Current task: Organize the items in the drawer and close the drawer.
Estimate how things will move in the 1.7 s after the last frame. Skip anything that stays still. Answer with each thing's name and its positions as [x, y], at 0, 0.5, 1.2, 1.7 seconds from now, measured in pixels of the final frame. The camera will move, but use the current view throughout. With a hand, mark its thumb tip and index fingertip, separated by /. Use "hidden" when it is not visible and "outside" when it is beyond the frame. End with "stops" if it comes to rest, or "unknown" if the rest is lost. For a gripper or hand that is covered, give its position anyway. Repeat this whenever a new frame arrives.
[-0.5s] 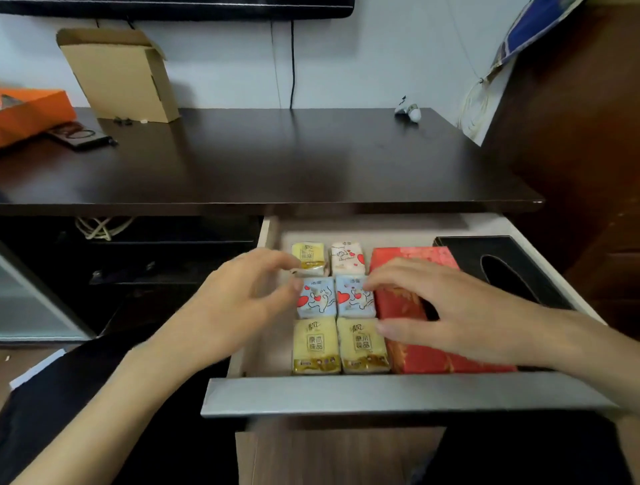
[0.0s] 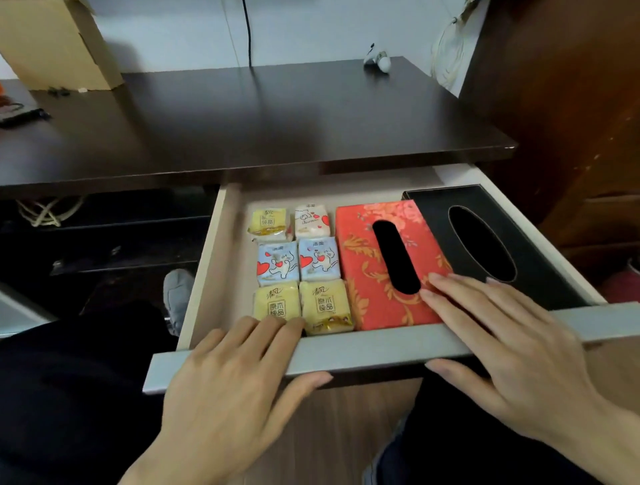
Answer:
dark wooden drawer with silver handle: [392, 300] [371, 247] [363, 223] [355, 197]
left hand: [323, 367]/[294, 334] [310, 259]/[287, 249] [281, 277]/[233, 238] [279, 235]/[245, 195]
right hand: [431, 349]/[430, 294] [392, 252]/[397, 217] [419, 251]/[475, 221] [401, 216]/[440, 182]

